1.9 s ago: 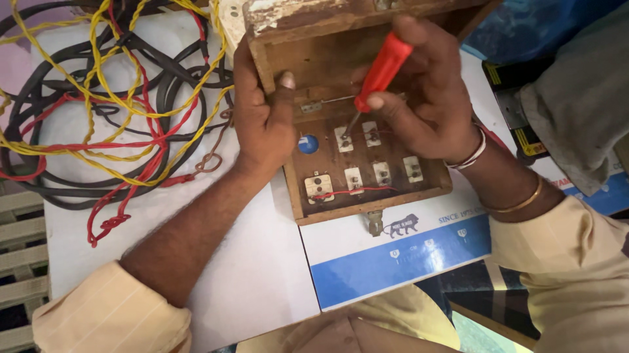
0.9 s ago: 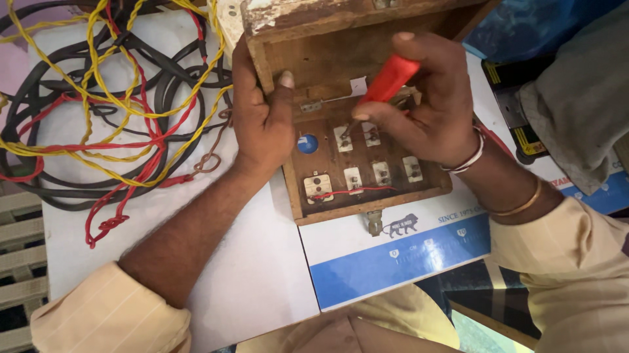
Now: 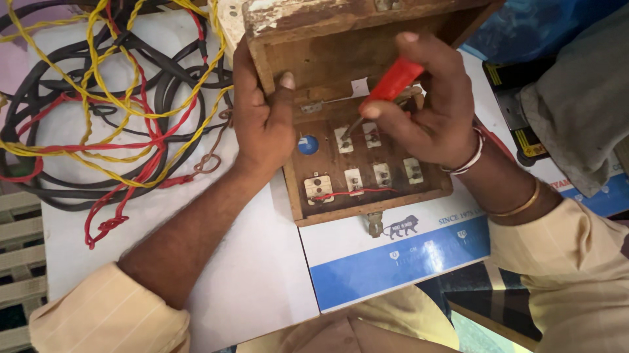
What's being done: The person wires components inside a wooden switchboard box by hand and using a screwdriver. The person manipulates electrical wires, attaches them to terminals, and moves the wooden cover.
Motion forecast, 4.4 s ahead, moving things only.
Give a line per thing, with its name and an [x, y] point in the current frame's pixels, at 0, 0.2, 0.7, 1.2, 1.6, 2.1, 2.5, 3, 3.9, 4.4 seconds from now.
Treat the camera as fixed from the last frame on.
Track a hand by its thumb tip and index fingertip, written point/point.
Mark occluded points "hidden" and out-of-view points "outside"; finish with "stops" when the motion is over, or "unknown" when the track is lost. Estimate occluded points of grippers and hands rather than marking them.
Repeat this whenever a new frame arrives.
right hand: [375, 111]/[410, 48] [374, 106]/[400, 48] [368, 112]/[396, 44] [370, 111]/[403, 45] [370, 106]/[407, 40] [366, 105]/[404, 32] [370, 112]/[403, 44] [372, 108]/[404, 38] [370, 109]/[406, 47] [366, 115]/[404, 47]

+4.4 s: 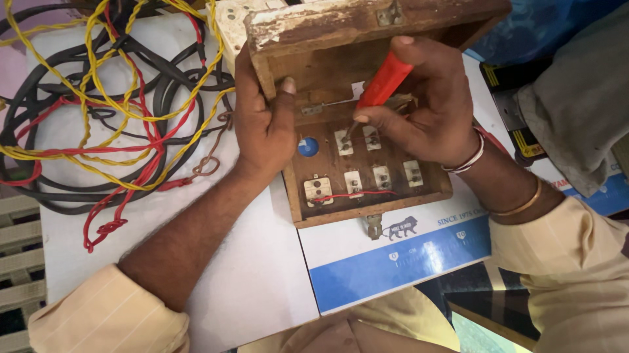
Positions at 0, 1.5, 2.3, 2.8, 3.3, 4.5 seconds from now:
red-handled screwdriver: [381, 87] [418, 70] [396, 121] [467, 91] [408, 80] [423, 81]
left hand: [286, 85]/[257, 44] [286, 83]/[257, 44] [280, 72]/[245, 34] stops
right hand: [365, 118]/[402, 52] [411, 82]/[445, 38] [397, 142]/[382, 118] [465, 115]/[444, 79] [414, 96]/[428, 30] [454, 69]/[451, 44]

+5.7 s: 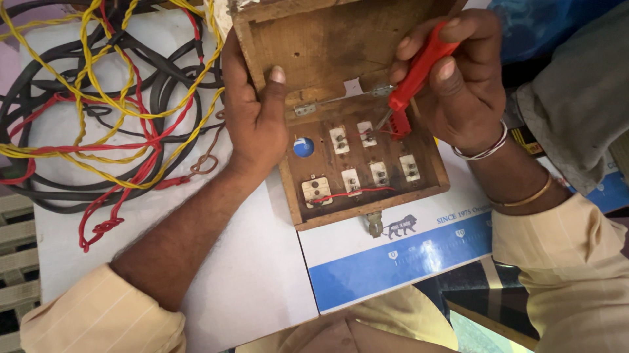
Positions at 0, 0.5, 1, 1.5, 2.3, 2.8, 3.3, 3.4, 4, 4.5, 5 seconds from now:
red-handled screwdriver: [414, 76] [413, 82] [414, 92] [406, 96] [406, 93] [408, 86] [414, 82] [412, 89] [405, 90] [407, 67] [404, 69]
right hand: [446, 68]/[447, 42] [444, 74]/[449, 48] [445, 94]/[448, 69] [414, 114]/[426, 62] [406, 113]/[421, 53] [410, 98]/[436, 42] [401, 96]/[440, 42] [398, 100]/[434, 49] [391, 107]/[417, 51] [404, 84]/[439, 11] [404, 84]/[425, 14]

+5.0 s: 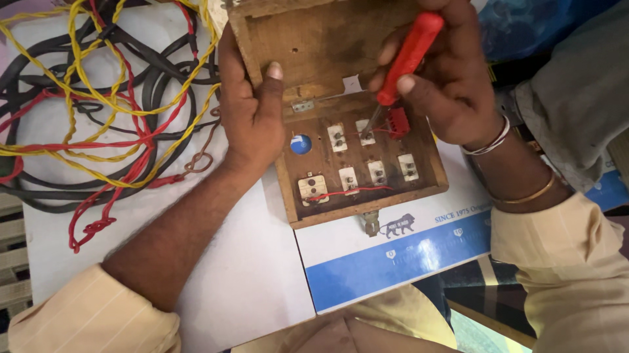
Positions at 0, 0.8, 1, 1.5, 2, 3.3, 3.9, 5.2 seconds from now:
right hand: [403, 82]/[424, 11] [417, 81]/outside [418, 80]/[435, 0] [417, 90]/[425, 0] [419, 91]/[427, 4] [401, 94]/outside [406, 68]/[401, 12] [391, 93]/[383, 38]

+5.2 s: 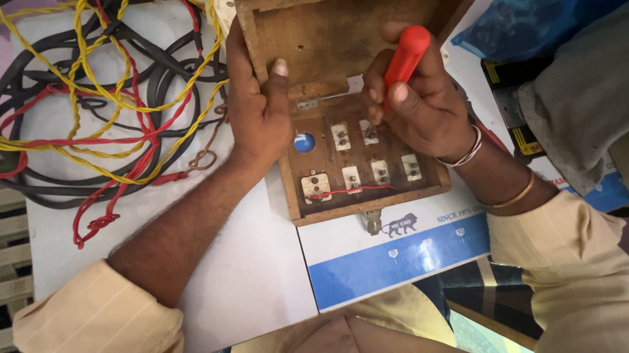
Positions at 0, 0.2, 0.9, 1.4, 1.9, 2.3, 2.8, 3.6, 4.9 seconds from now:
red-handled screwdriver: [401, 69] [400, 71] [394, 83] [444, 70] [405, 125] [373, 141] [373, 143] [376, 147] [415, 80]
right hand: [398, 92]/[391, 37] [396, 96]/[386, 41] [390, 111]/[375, 63] [414, 101]/[415, 66] [403, 142]/[385, 119] [392, 149]/[367, 130] [387, 151]/[368, 137] [394, 152]/[370, 138] [398, 102]/[452, 18]

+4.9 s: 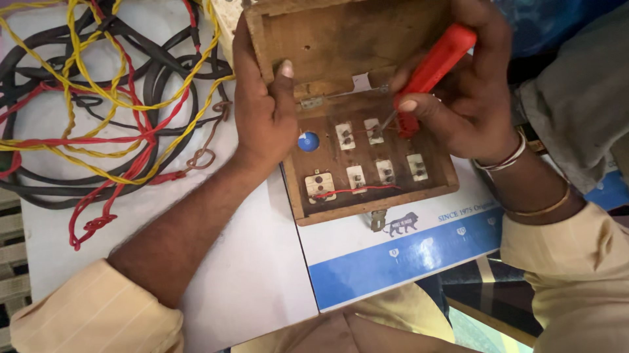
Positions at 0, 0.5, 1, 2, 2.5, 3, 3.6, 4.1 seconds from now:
red-handled screwdriver: [425, 76] [427, 82] [422, 93] [464, 73] [446, 67] [439, 70] [429, 79] [430, 75]
right hand: [406, 99]/[464, 13] [402, 105]/[457, 25] [394, 119]/[441, 50] [428, 100]/[525, 16] [414, 96]/[504, 6] [398, 99]/[487, 12] [413, 105]/[469, 24] [399, 103]/[471, 29]

